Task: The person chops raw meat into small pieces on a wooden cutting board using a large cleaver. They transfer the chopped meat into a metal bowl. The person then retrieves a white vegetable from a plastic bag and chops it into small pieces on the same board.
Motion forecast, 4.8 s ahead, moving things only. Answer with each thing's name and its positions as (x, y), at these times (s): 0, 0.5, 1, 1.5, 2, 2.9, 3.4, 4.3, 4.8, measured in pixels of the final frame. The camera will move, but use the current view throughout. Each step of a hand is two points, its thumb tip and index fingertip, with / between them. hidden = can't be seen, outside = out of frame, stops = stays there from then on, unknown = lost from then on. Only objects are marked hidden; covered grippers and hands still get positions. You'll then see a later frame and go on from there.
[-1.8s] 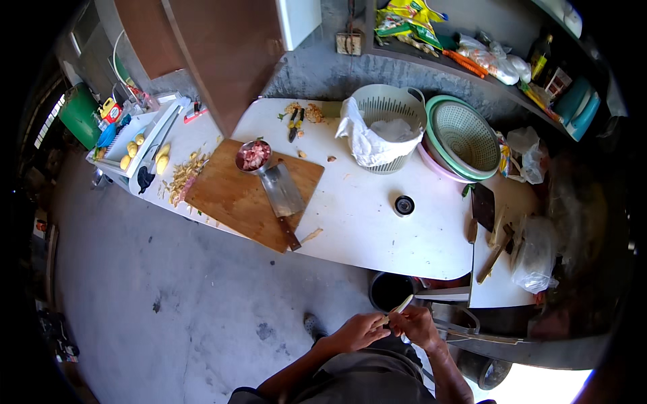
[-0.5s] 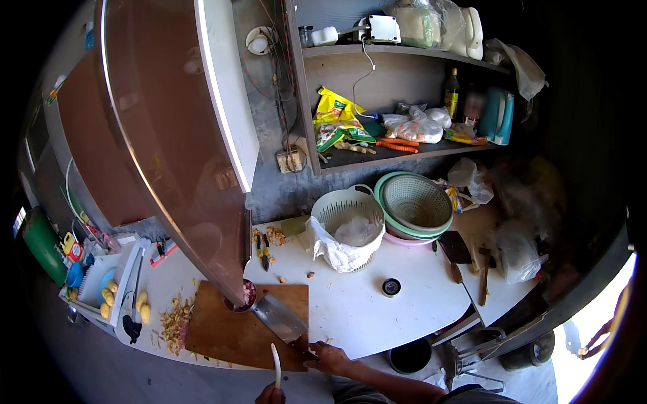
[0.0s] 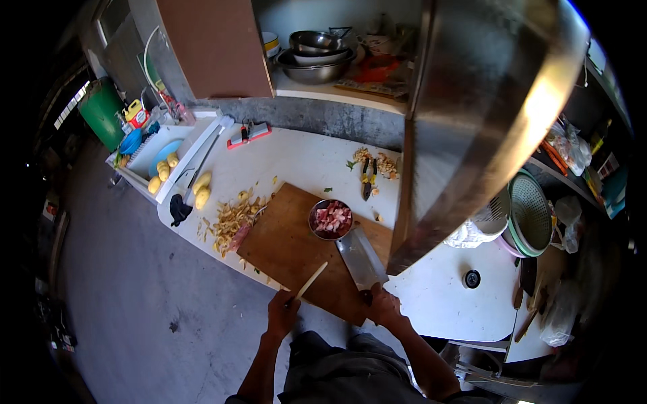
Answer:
large steel cleaver with wooden handle: (363, 265) (363, 287) (286, 256) (279, 246) (326, 274) (299, 269) (293, 272) (313, 272) (312, 273)
white and green scallion stalk: (308, 283) (299, 267) (309, 255) (309, 256) (321, 249) (305, 264) (310, 262) (316, 255) (314, 256)
left hand: (298, 301)/(296, 293) (285, 280)/(286, 272) (293, 267)/(294, 262) (292, 269)/(294, 265) (318, 251)/(317, 245) (299, 272)/(296, 256) (301, 268)/(301, 263) (313, 257)/(314, 250) (314, 264)/(317, 254)
right hand: (364, 302)/(373, 292) (377, 328)/(388, 312) (313, 300)/(323, 292) (311, 282)/(315, 284) (347, 318)/(351, 315) (327, 310)/(332, 307) (325, 307)/(328, 308) (336, 313)/(337, 312) (335, 312)/(338, 310)

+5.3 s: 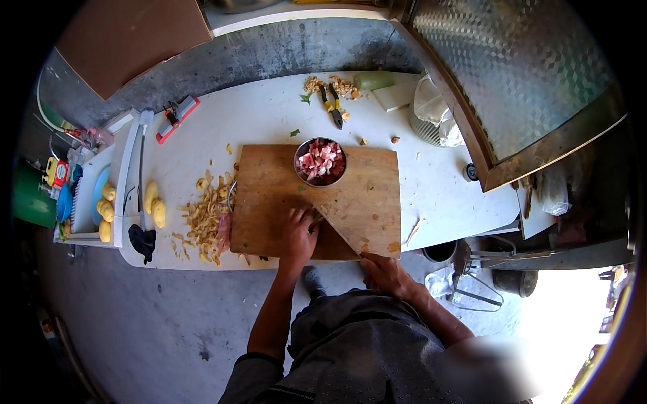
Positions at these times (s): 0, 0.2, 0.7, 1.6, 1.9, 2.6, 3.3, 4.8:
large steel cleaver with wooden handle: (338, 233) (341, 228) (335, 231) (331, 228) (323, 218) (321, 220) (325, 227) (319, 225)
right hand: (365, 259)/(363, 262) (366, 257)/(363, 255) (364, 256)/(362, 251) (357, 253)/(356, 247) (348, 240)/(347, 240) (348, 244)/(348, 245) (356, 250)/(355, 250) (349, 248)/(349, 249)

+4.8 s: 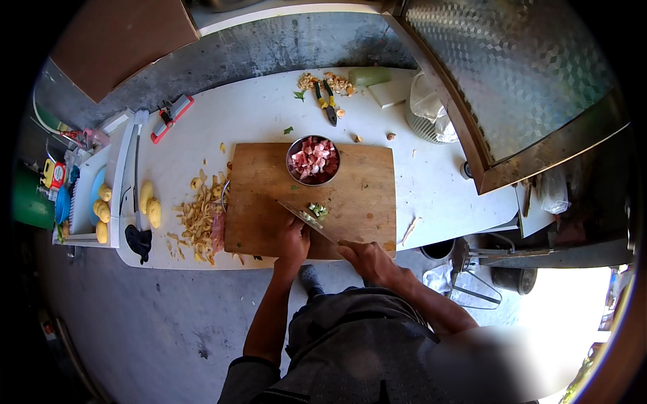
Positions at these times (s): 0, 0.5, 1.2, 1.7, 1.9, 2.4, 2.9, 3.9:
left hand: (306, 224)/(309, 214) (304, 227)/(307, 221) (304, 228)/(306, 223) stops
right hand: (343, 248)/(342, 249) (336, 239)/(334, 237) (333, 237)/(333, 235) (338, 243)/(340, 234) (334, 240)/(335, 235) (337, 243)/(337, 235) (338, 252)/(334, 243) (338, 255)/(338, 243)

